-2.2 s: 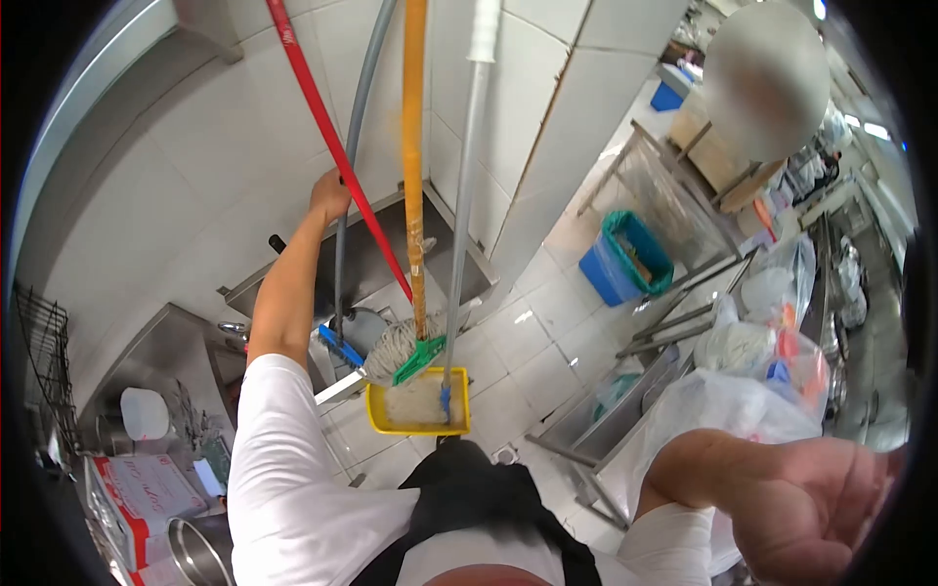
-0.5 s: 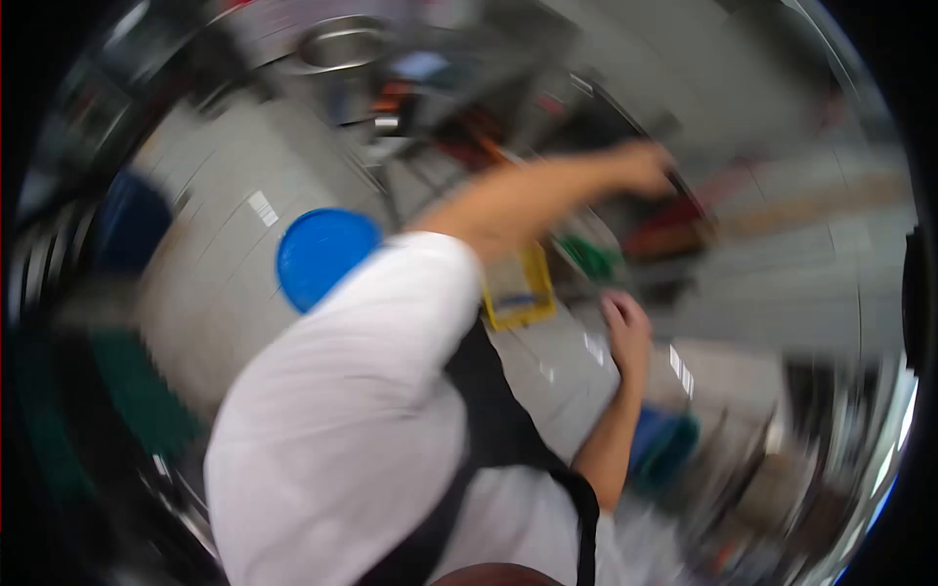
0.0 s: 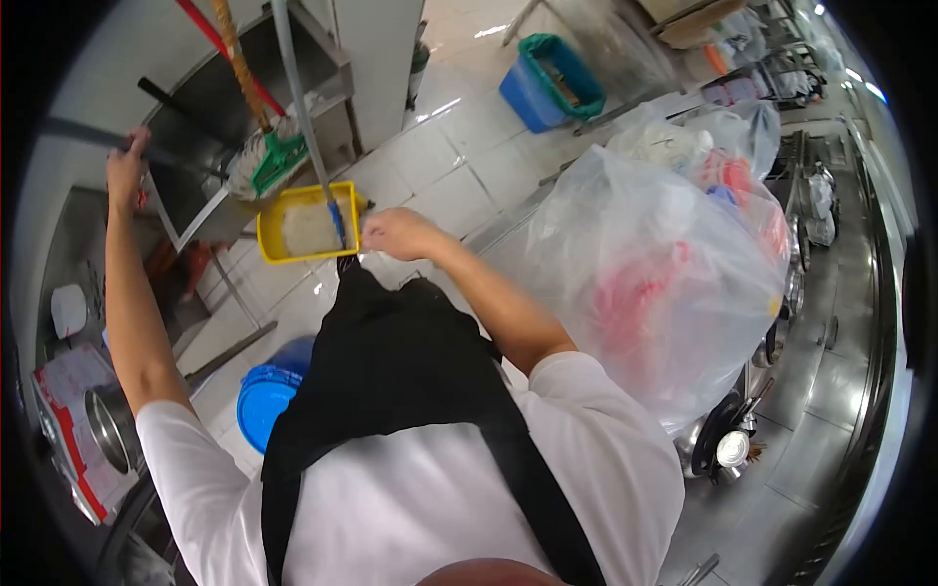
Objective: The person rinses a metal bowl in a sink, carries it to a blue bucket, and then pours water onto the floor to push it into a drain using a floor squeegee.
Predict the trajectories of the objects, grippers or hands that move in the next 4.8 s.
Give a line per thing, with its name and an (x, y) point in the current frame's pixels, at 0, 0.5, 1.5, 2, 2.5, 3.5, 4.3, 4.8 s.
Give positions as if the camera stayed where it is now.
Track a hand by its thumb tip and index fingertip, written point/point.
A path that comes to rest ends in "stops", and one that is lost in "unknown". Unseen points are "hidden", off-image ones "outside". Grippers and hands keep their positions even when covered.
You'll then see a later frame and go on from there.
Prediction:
grey-handled floor squeegee with blue head: (154, 154) (159, 179) (183, 259) (136, 514) (257, 577) outside outside (214, 539)

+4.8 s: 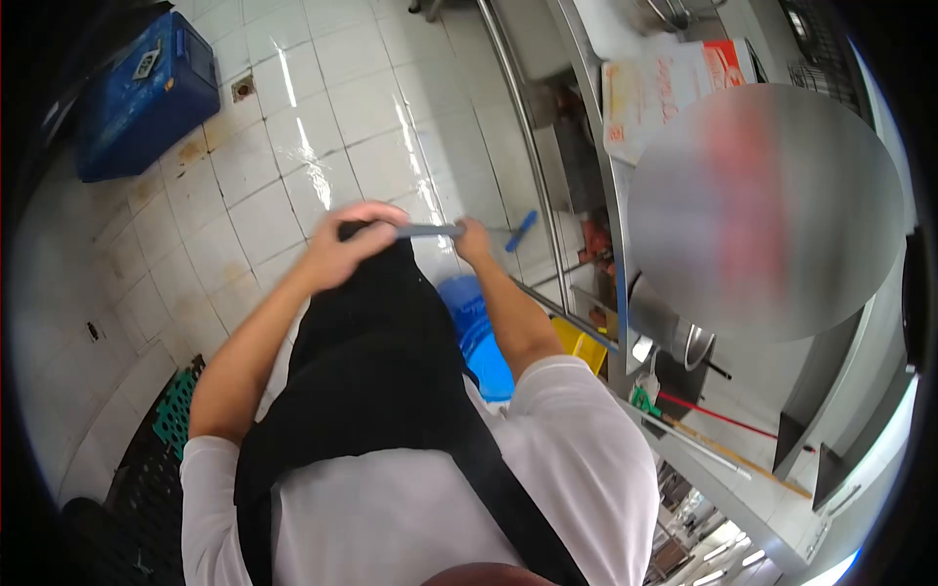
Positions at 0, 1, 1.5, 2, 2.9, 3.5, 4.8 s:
grey-handled floor squeegee with blue head: (451, 230) (238, 60) (129, 139) (131, 263) (114, 387) (110, 373) (73, 317)
left hand: (385, 231)/(396, 225) (114, 45)/(129, 39) (147, 140)/(122, 141) (156, 237)/(161, 252) (122, 376)/(124, 385) (122, 353)/(124, 357) (78, 296)/(81, 300)
right hand: (449, 228)/(456, 224) (263, 98)/(258, 96) (101, 127)/(110, 133) (76, 220)/(77, 221) (103, 378)/(101, 377) (83, 364)/(84, 361) (53, 316)/(56, 311)

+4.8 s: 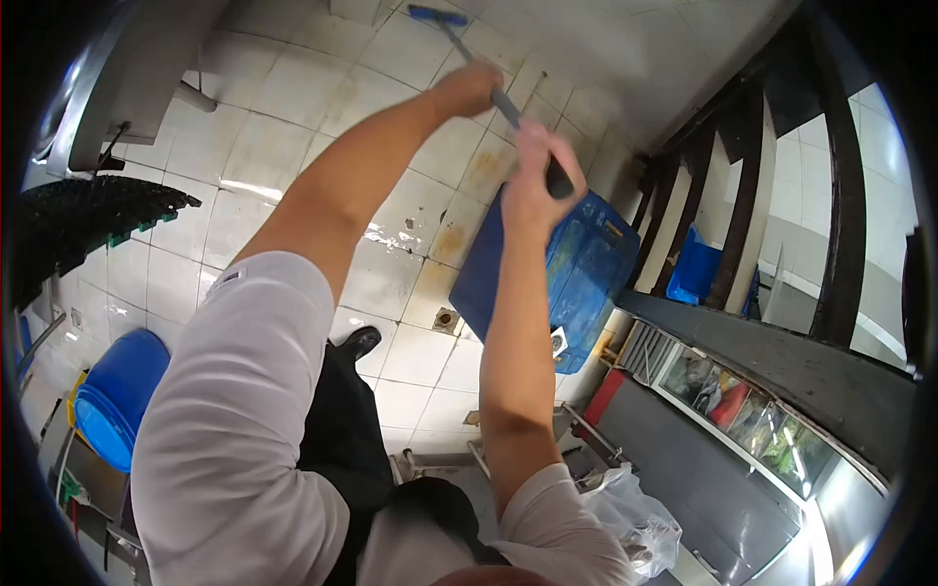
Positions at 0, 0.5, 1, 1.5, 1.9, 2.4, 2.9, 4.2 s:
grey-handled floor squeegee with blue head: (491, 91) (548, 247) (564, 144) (583, 338) (516, 214) (487, 114) (569, 134) (594, 108)
left hand: (503, 101)/(496, 93) (568, 262)/(561, 257) (569, 159)/(560, 152) (594, 364)/(573, 350) (487, 238)/(504, 178) (316, 70)/(336, 112) (555, 90)/(559, 93) (593, 92)/(592, 90)
right hand: (538, 133)/(530, 139) (676, 449)/(656, 430) (613, 195)/(609, 194) (673, 520)/(654, 510) (472, 216)/(504, 194) (449, 129)/(454, 132) (555, 157)/(558, 150) (579, 113)/(588, 116)

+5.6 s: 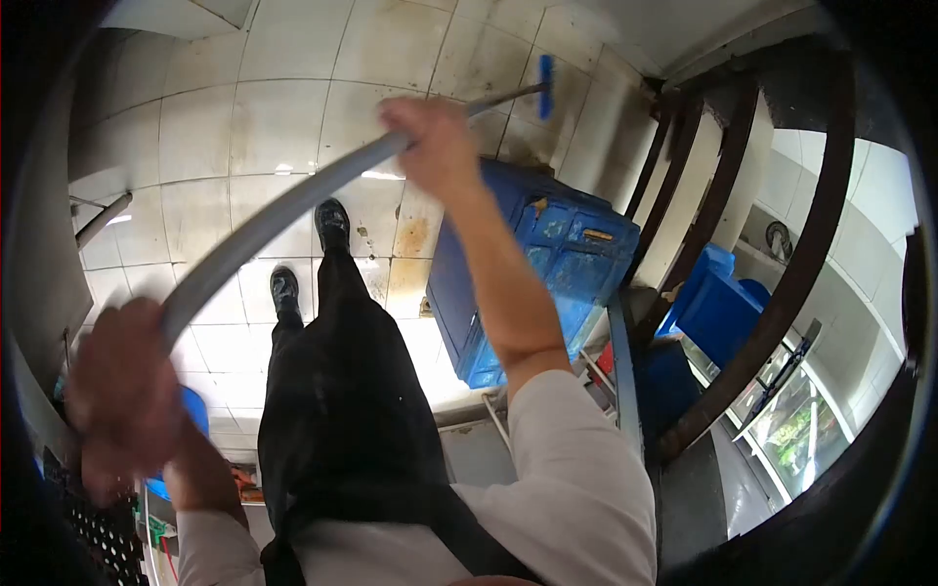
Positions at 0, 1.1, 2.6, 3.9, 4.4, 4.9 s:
grey-handled floor squeegee with blue head: (413, 135) (346, 213) (420, 443) (432, 527) (401, 523) (457, 553)
left hand: (124, 355)/(155, 342) (332, 473)/(300, 446) (443, 392)/(434, 380) (416, 474)/(412, 467) (377, 454)/(375, 442) (446, 501)/(441, 491)
right hand: (405, 129)/(390, 114) (372, 167)/(376, 148) (428, 550)/(428, 543) outside outside outside

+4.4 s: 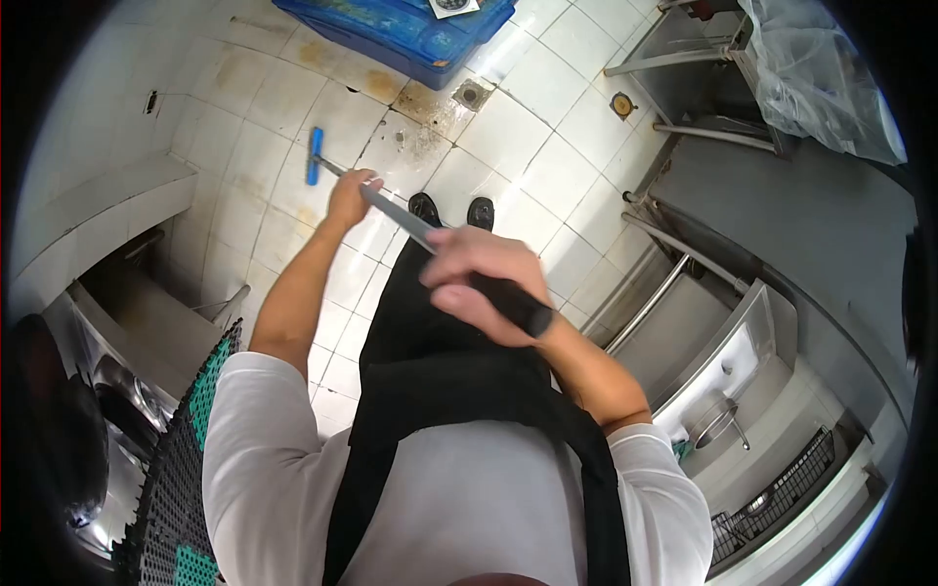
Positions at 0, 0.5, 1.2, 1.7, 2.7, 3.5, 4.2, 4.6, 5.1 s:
grey-handled floor squeegee with blue head: (369, 195) (479, 150) (538, 125) (623, 34) (546, 114) (574, 153) (712, 112) (754, 105) (744, 147)
left hand: (380, 179)/(373, 173) (506, 145)/(498, 145) (488, 158)/(492, 152) (589, 59)/(588, 51) (524, 131)/(526, 124) (548, 149)/(544, 150) (689, 115)/(678, 108) (765, 104)/(755, 105) (794, 154)/(786, 147)
right hand: (448, 292)/(448, 279) (670, 368)/(662, 316) (685, 53)/(677, 58) unknown

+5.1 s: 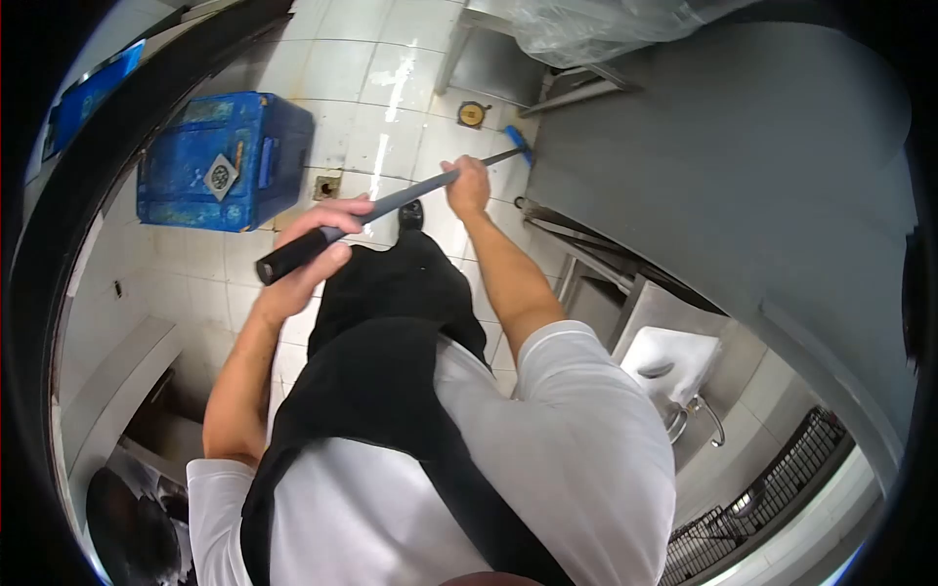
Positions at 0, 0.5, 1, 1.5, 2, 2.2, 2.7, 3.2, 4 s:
grey-handled floor squeegee with blue head: (448, 177) (305, 212) (245, 232) (225, 343) (227, 365) (269, 359) (344, 369) (247, 365) (231, 340)
left hand: (346, 250)/(352, 235) (177, 347)/(190, 356) (182, 398)/(195, 400) (195, 488)/(202, 485) (195, 501)/(200, 496) (193, 496)/(195, 483) (256, 464)/(264, 464) (177, 500)/(189, 496) (163, 447)/(145, 413)
right hand: (441, 167)/(454, 172) (318, 216)/(316, 214) (273, 222)/(271, 221) (258, 311)/(258, 308) (255, 332)/(256, 329) (296, 323)/(297, 319) (365, 325)/(367, 319) (262, 318)/(263, 316) (228, 345)/(232, 342)

